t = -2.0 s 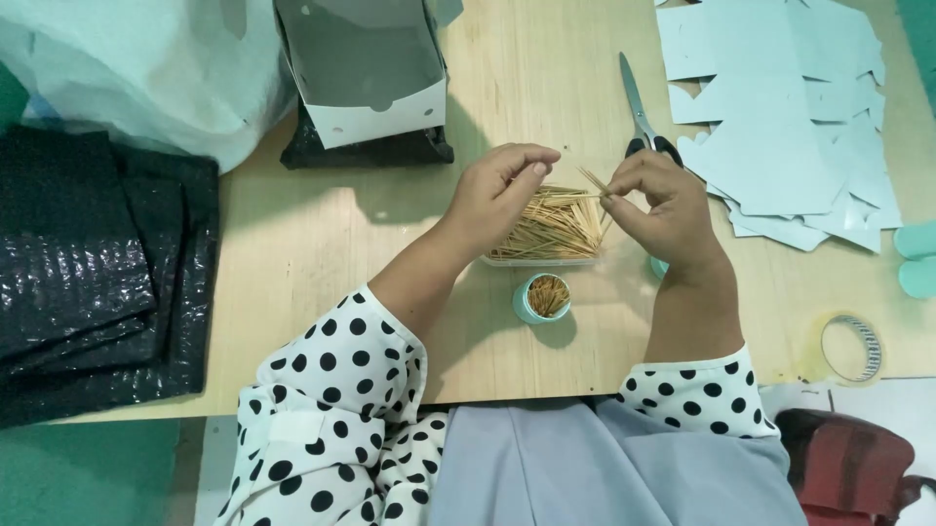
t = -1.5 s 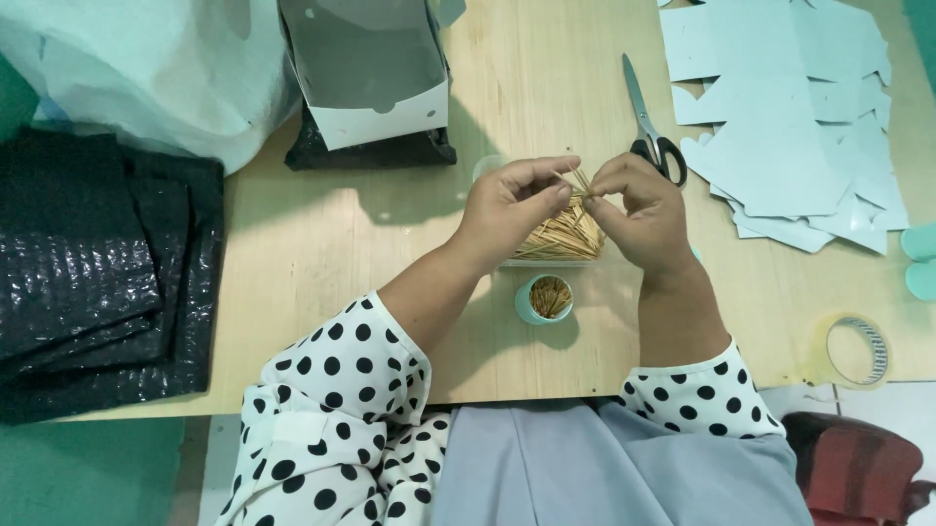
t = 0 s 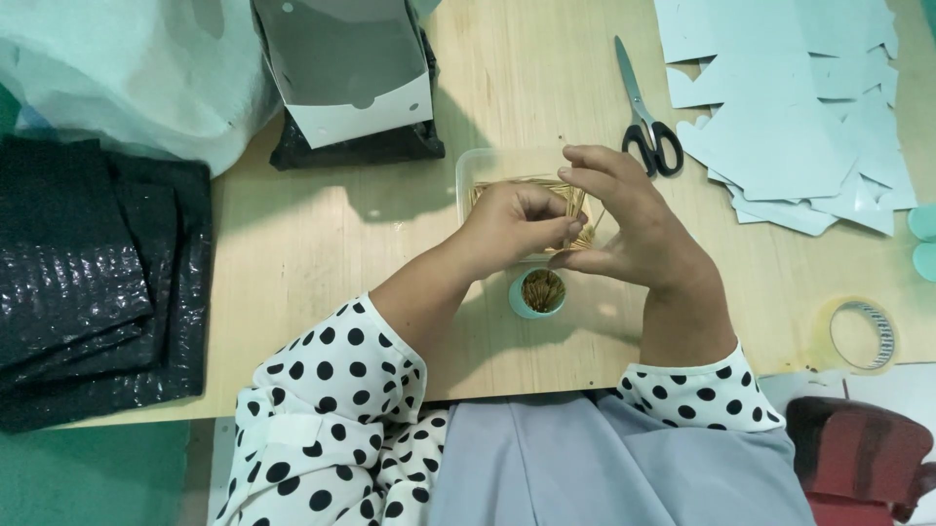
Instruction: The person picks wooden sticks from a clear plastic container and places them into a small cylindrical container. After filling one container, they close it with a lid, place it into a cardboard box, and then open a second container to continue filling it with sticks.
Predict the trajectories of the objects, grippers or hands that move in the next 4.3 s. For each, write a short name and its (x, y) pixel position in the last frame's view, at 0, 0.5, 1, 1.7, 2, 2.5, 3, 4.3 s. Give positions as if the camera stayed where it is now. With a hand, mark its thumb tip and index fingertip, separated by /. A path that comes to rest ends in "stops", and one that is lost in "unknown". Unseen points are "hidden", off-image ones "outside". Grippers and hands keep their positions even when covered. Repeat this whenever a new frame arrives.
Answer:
small bunch of wooden sticks: (575, 206) (574, 221) (563, 252) (548, 291) hidden hidden hidden hidden
left hand: (573, 225)/(577, 225) (574, 243)/(577, 234) (563, 281)/(563, 277) (527, 296)/(540, 276) (530, 311)/(541, 272) (542, 322)/(547, 283) (517, 202)/(531, 205) (539, 195)/(537, 174)
right hand: (549, 255)/(559, 169) (585, 221)/(581, 194) (570, 272)/(568, 264) (554, 297)/(553, 273) (527, 354)/(538, 281) (531, 349)/(551, 273) (566, 224)/(579, 237) (566, 190)/(564, 187)

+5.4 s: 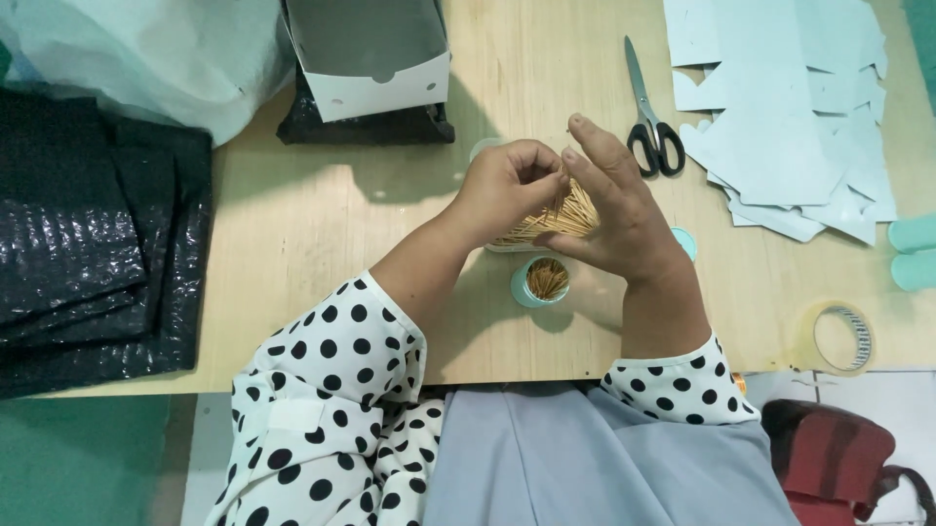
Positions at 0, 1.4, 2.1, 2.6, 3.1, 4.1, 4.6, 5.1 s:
small bunch of wooden sticks: (563, 187) (565, 205) (568, 277) hidden hidden hidden hidden hidden
left hand: (564, 181)/(567, 176) (564, 199)/(570, 191) (545, 279)/(572, 263) (515, 287)/(546, 276) (530, 293)/(563, 283) (525, 207)/(534, 220) (537, 221)/(520, 227) (530, 218)/(516, 227)
right hand: (534, 228)/(554, 154) (571, 219)/(582, 172) (574, 274)/(582, 264) (551, 281)/(557, 274) (563, 316)/(558, 264) (582, 209)/(579, 205) (564, 219)/(587, 205) (577, 218)/(592, 208)

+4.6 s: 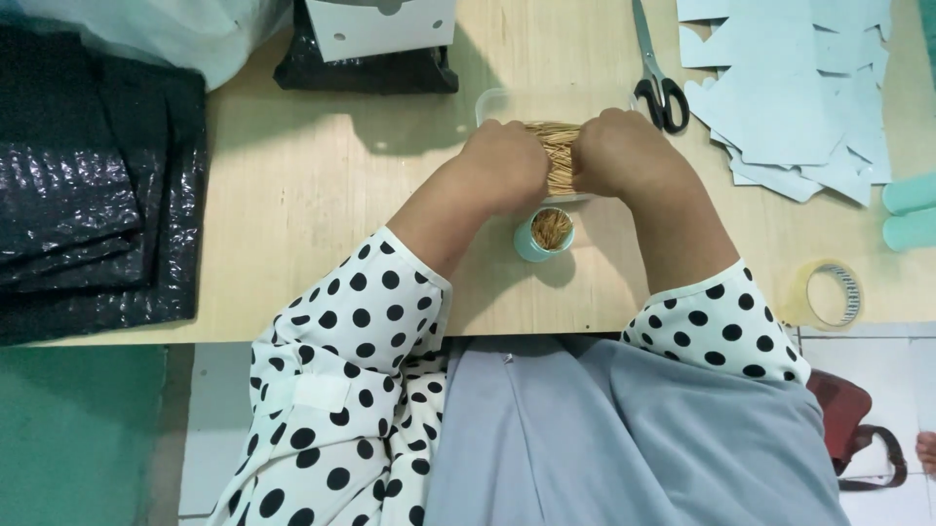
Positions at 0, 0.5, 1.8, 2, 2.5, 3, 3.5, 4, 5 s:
left hand: (541, 180)/(523, 187) (535, 176)/(520, 186) (579, 167)/(579, 163) (580, 183)/(581, 179) (589, 219)/(593, 211) (552, 226)/(573, 224) (523, 208)/(533, 194) (507, 203)/(508, 198) (534, 171)/(512, 172)
right hand: (568, 179)/(591, 165) (581, 178)/(596, 168) (557, 214)/(578, 117) (554, 225)/(572, 152) (588, 209)/(590, 199) (579, 224)/(581, 220) (583, 232)/(576, 223) (587, 208)/(588, 185) (554, 187)/(568, 181)

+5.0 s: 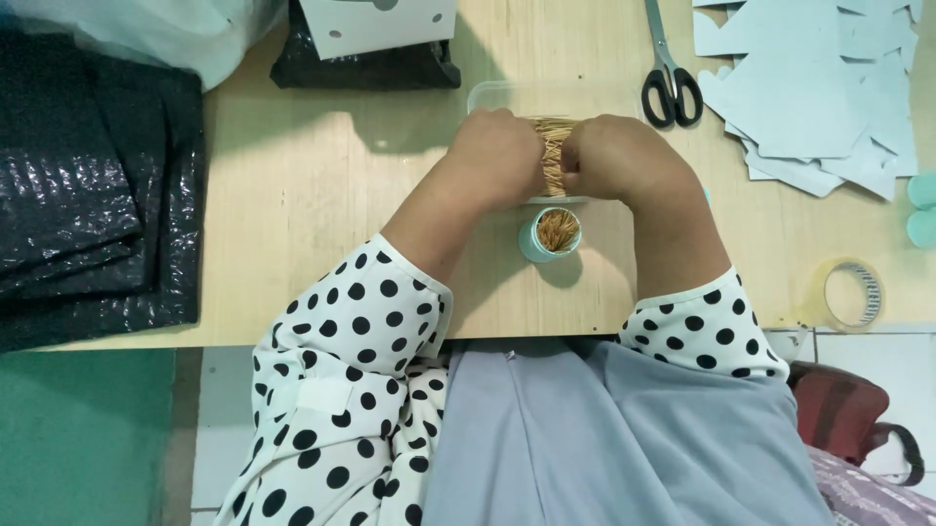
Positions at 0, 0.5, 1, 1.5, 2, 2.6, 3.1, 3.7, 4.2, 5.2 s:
small bunch of wooden sticks: hidden hidden (587, 131) (586, 129) (588, 131) (585, 132) (607, 209) hidden hidden hidden
left hand: (539, 168)/(517, 170) (544, 120)/(549, 112) (585, 137)/(589, 109) (584, 150)/(588, 139) (579, 151)/(585, 145) (578, 150)/(586, 139) (606, 224)/(611, 209) (533, 228)/(557, 220) (529, 265)/(548, 235) (541, 277)/(549, 224)
right hand: (561, 185)/(575, 178) (570, 155)/(576, 147) (590, 129)/(587, 129) (590, 127)/(587, 123) (548, 184)/(603, 83) (553, 181)/(591, 100) (612, 210)/(618, 199) (574, 237)/(580, 230) (541, 302)/(564, 235) (575, 279)/(599, 203)

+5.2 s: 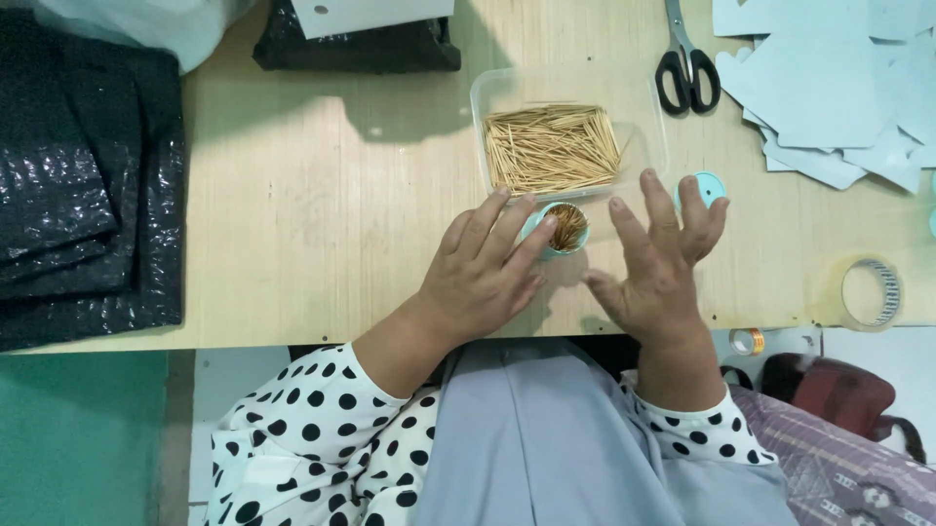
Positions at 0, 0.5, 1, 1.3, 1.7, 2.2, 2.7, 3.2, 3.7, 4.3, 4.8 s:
small bunch of wooden sticks: hidden hidden hidden hidden (614, 92) (612, 105) (598, 95) (599, 113) (606, 124) (600, 221) (573, 230)
left hand: (546, 277)/(555, 220) (521, 218)/(535, 186) (513, 231)/(532, 181) (522, 210)/(533, 176) (602, 124)/(605, 83) (606, 119)/(614, 104) (595, 111)/(602, 110) (598, 128)/(607, 111) (609, 135)/(609, 129) (562, 222)/(604, 208) (537, 221)/(571, 211)
right hand: (582, 279)/(609, 198) (571, 162)/(572, 157) (563, 164)/(570, 163) (583, 154)/(587, 156) (607, 119)/(609, 114) (597, 134)/(599, 136) (552, 179)/(601, 84) (555, 167)/(607, 83) (631, 123)/(625, 96) (615, 201)/(619, 203) (583, 222)/(587, 223)

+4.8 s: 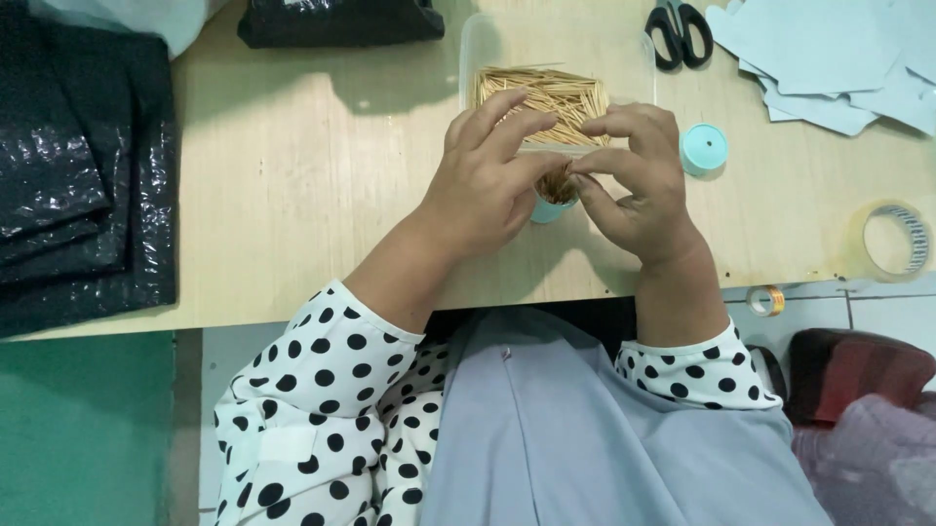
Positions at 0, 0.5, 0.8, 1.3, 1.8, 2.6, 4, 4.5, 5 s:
small bunch of wooden sticks: hidden hidden hidden hidden hidden hidden (548, 70) (527, 74) (568, 245)
left hand: (526, 175)/(560, 159) (524, 161)/(545, 166) (534, 164)/(538, 180) (529, 165)/(537, 173) (518, 88)/(545, 84) (518, 104)/(513, 105) (539, 63)/(544, 58) (537, 73)/(544, 73) (569, 250)/(560, 268)
right hand: (572, 166)/(577, 167) (582, 200)/(570, 163) (560, 223)/(553, 164) (564, 215)/(564, 158) (575, 97)/(564, 93) (581, 112)/(590, 124) (546, 88)/(552, 82) (545, 163)/(553, 45) (543, 278)/(561, 206)

